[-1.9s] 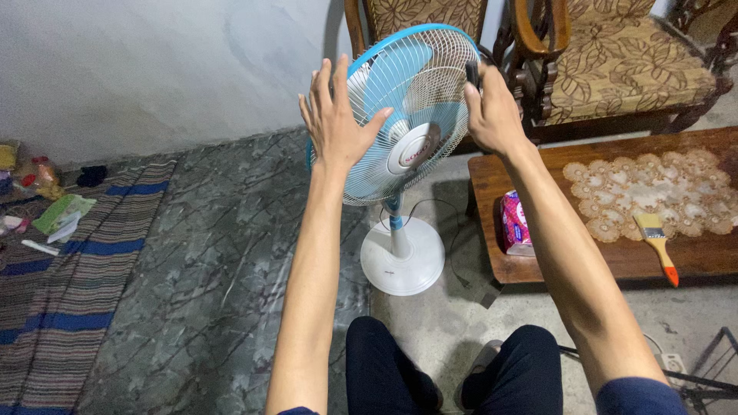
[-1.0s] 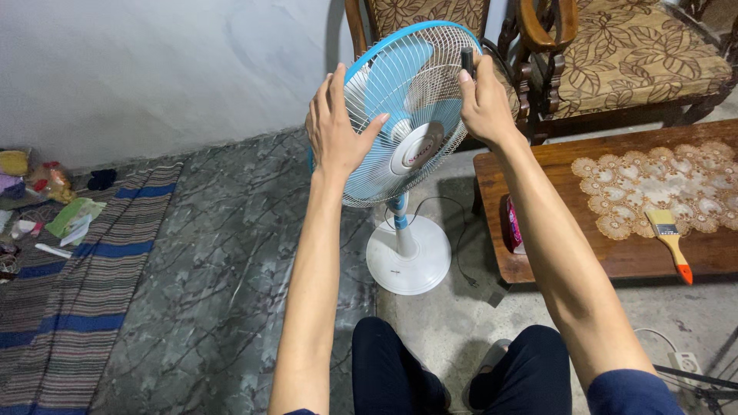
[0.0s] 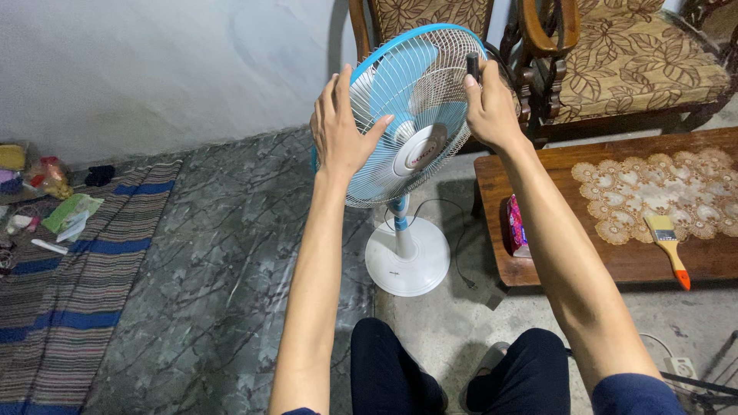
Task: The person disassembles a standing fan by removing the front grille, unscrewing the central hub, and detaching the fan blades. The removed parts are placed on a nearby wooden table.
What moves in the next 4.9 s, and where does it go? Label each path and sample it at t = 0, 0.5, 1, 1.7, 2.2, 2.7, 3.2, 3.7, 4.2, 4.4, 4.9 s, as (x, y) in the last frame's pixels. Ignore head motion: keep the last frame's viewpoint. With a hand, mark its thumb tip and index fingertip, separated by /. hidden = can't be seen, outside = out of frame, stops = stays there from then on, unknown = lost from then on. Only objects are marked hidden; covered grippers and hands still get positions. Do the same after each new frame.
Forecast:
blue and white standing fan: (420, 149) (423, 151) (424, 153) (426, 165) (434, 169) (436, 172) (439, 175) (440, 156) (433, 153) (437, 165) (442, 190)
black screwdriver: (473, 67) (468, 53) (437, 43) (500, 37) (524, 76) (523, 92) (500, 150) (457, 169) (444, 196) (449, 202) (463, 200)
left hand: (390, 120)/(344, 66) (387, 112)/(345, 66) (363, 132)/(326, 103) (313, 178)/(321, 167) (336, 213)/(362, 207) (355, 215)/(379, 204) (371, 213)/(387, 207) (380, 212)/(385, 205) (376, 220)/(378, 214) (387, 218)/(389, 217) (394, 219)/(395, 209)
right hand: (469, 78)/(476, 73) (466, 62)/(472, 38) (441, 56)/(441, 36) (514, 44)/(514, 32) (522, 80)/(519, 84) (519, 92)/(514, 97) (502, 142)/(499, 147) (456, 166)/(458, 174) (447, 194)/(449, 196) (454, 197)/(452, 198) (466, 199)/(462, 199)

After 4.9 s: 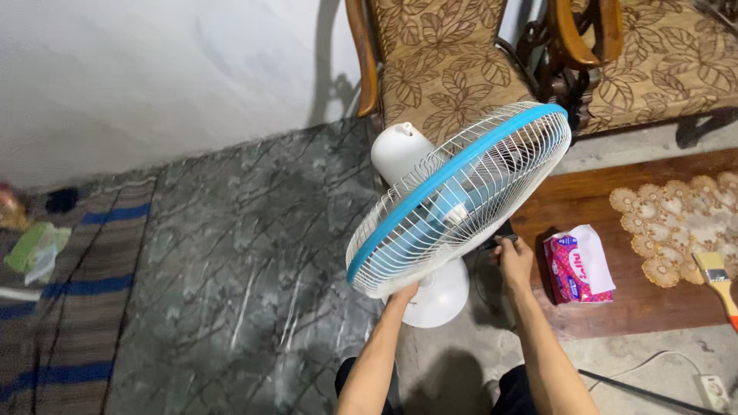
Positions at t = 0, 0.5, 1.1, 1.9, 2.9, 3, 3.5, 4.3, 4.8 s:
blue and white standing fan: (473, 228) (481, 228) (505, 202) (508, 199) (499, 192) (500, 192) (493, 184) (508, 193) (470, 180)
black screwdriver: (499, 241) (495, 242) (480, 254) (471, 268) (472, 239) (474, 239) (476, 236) (476, 237) (464, 239)
left hand: (422, 262)/(421, 249) (422, 269)/(423, 256) (423, 257)/(423, 242) (423, 253)/(417, 235) (435, 255)/(432, 244) (437, 254)/(436, 246) (435, 257)/(440, 252) (436, 255)/(437, 247) (419, 255)/(426, 246)
right hand: (502, 240)/(497, 240) (499, 239)/(493, 240) (488, 250)/(486, 255) (482, 268)/(480, 268) (483, 235)/(475, 240) (484, 234)/(476, 239) (480, 233)/(472, 235) (474, 231)/(473, 226) (468, 236)/(462, 232)

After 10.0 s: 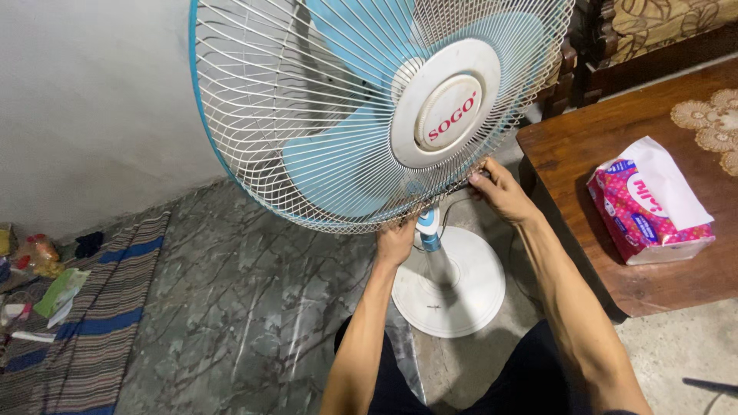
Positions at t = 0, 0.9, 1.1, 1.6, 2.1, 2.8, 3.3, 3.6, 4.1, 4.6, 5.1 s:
right hand: (471, 176)/(465, 172) (473, 174)/(464, 163) (471, 174)/(468, 170) (469, 175)/(463, 164) (468, 171)/(466, 171) (471, 170)/(470, 172) (469, 169)/(462, 173) (473, 167)/(469, 172) (474, 166)/(469, 166) (473, 168)/(469, 166) (475, 164)/(464, 157)

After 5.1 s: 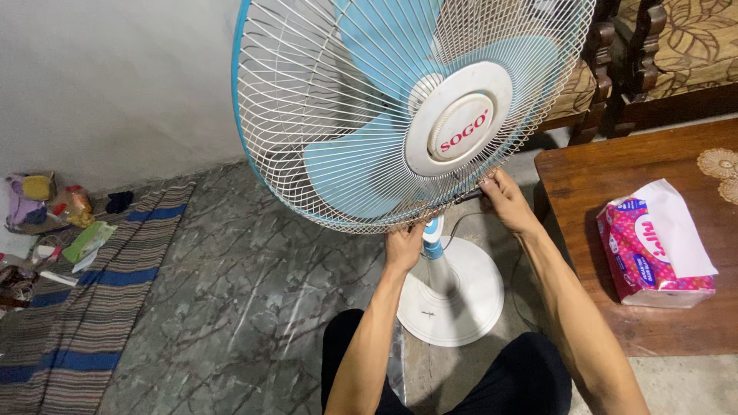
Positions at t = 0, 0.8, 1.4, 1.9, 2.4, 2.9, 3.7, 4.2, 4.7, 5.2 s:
blue and white standing fan: (459, 123) (461, 123) (464, 124) (464, 125) (467, 124) (468, 123) (468, 121) (468, 125) (472, 124) (473, 128)
black screwdriver: (473, 193) (470, 192) (471, 191) (472, 190) (473, 188) (475, 187) (493, 184) (524, 175) (575, 122) (549, 130)
left hand: (422, 221)/(421, 211) (423, 222)/(424, 213) (423, 220)/(424, 213) (424, 219)/(423, 210) (423, 219)/(423, 212) (424, 218)/(425, 212) (423, 217)/(425, 209) (424, 216)/(426, 205) (426, 217)/(426, 209) (392, 234)/(388, 221)
right hand: (481, 178)/(472, 170) (480, 184)/(475, 175) (480, 178)/(471, 169) (480, 180)/(475, 173) (486, 179)/(478, 175) (482, 177)/(476, 165) (502, 163)/(497, 175) (497, 163)/(507, 144) (555, 92)/(559, 84) (570, 58)/(545, 73)

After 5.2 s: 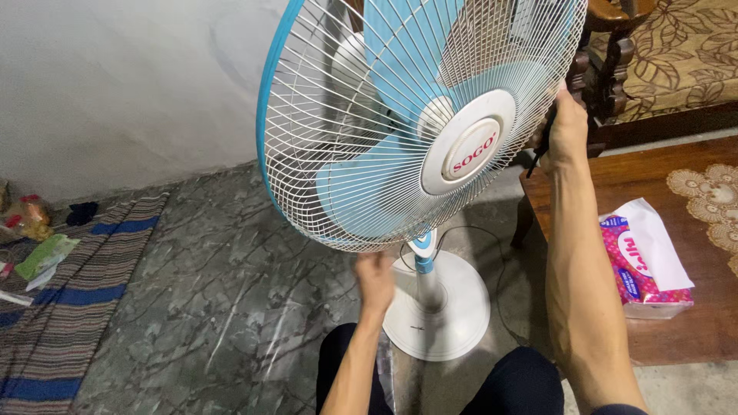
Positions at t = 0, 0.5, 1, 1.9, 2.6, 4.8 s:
blue and white standing fan: (469, 145) (457, 153) (459, 151) (467, 149) (462, 160) (450, 175)
left hand: (388, 248)/(383, 235) (330, 237)/(293, 212) (338, 235)/(286, 213) (340, 235)/(294, 216) (311, 156)/(257, 127) (335, 216)/(284, 172)
right hand: (563, 83)/(539, 96) (567, 85)/(549, 92) (570, 79)/(549, 89) (581, 73)/(549, 77) (606, 31)/(588, 56) unknown

